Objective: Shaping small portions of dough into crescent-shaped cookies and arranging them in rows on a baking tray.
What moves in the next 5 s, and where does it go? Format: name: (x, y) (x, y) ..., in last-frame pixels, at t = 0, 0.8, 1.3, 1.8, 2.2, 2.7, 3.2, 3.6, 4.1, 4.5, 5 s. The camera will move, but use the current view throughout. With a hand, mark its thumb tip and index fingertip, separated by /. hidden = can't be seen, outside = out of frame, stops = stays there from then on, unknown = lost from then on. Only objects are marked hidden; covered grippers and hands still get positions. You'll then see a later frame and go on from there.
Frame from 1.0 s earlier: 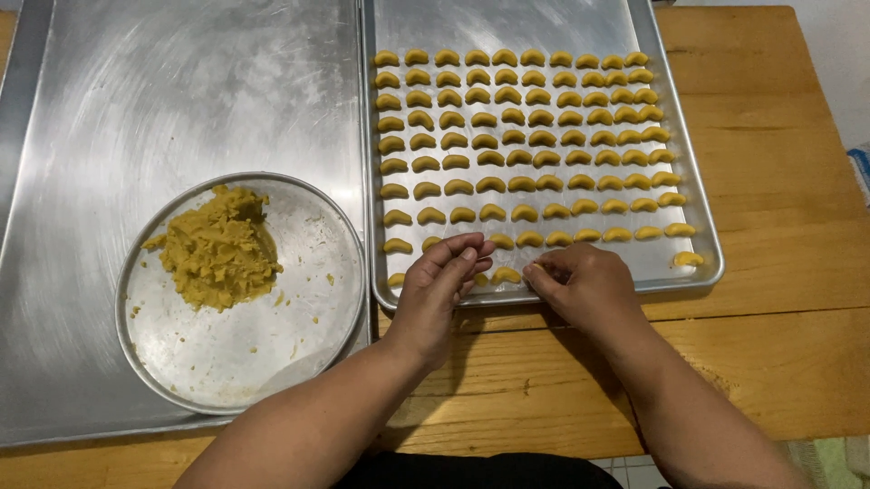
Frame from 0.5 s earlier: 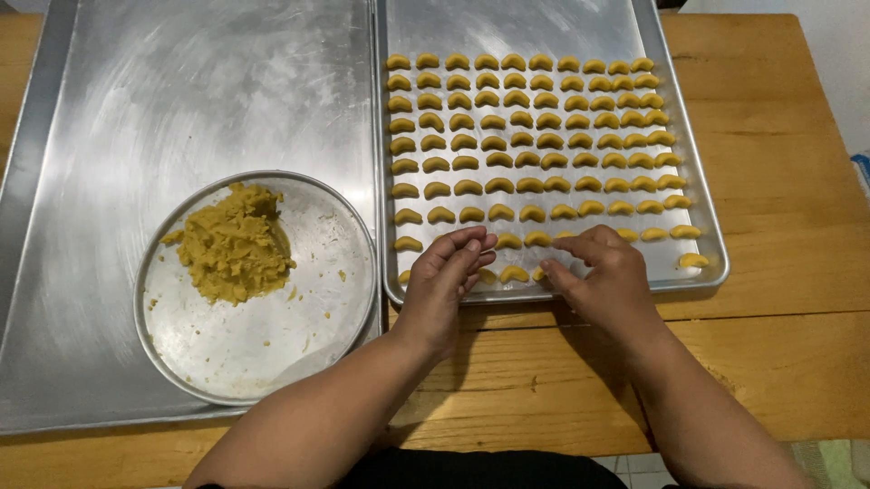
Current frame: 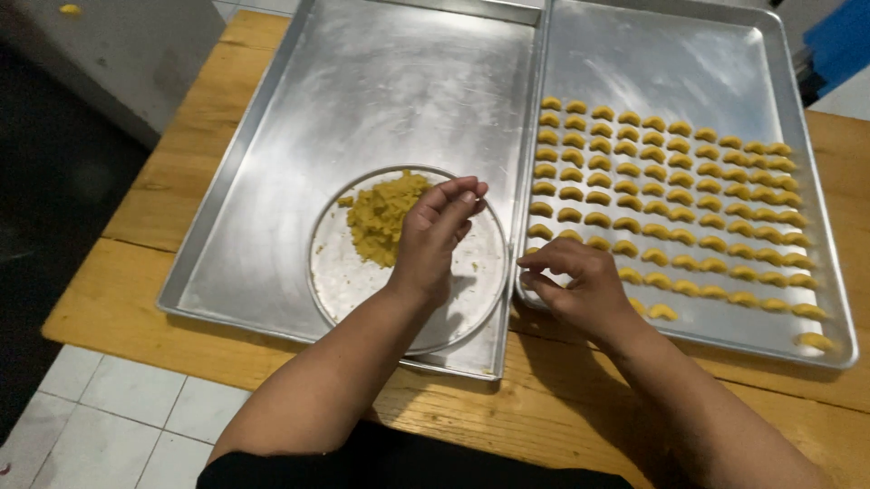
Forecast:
left hand: (470, 198)/(475, 181) (373, 185)/(384, 175) (386, 193)/(429, 192) (354, 197)/(429, 203) (342, 192)/(435, 194) (340, 199)/(440, 186) (355, 198)/(457, 193) (331, 202)/(429, 192) (324, 207)/(421, 181) (324, 197)/(420, 175) (319, 203)/(416, 158)
right hand: (526, 275)/(519, 261) (428, 239)/(427, 232) (384, 245)/(374, 250) (376, 221)/(379, 165) (387, 221)/(426, 142) (380, 249)/(424, 151) (376, 252)/(423, 144) (392, 250)/(428, 163) (391, 246)/(433, 158) (349, 315)/(369, 205) (361, 282)/(389, 181)

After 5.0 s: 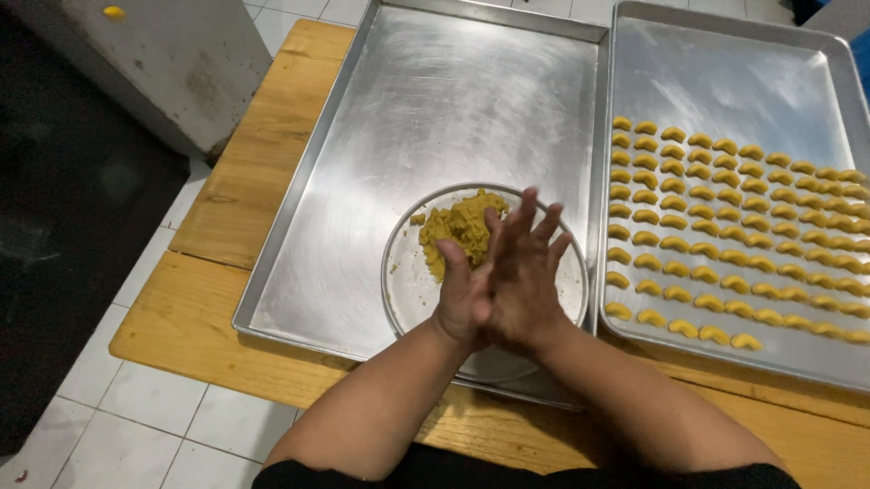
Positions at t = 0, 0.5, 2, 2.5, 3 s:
yellow crescent dough piece: hidden hidden (569, 301) (784, 319) (783, 340)
left hand: (435, 234)/(528, 187) (434, 241)/(505, 196) (549, 276)/(547, 227) (751, 295)/(742, 263) (784, 315)/(776, 281)
right hand: (474, 316)/(506, 212) (510, 250)/(569, 170) (563, 304)/(564, 292) (786, 321)/(796, 304) (785, 345)/(784, 332)

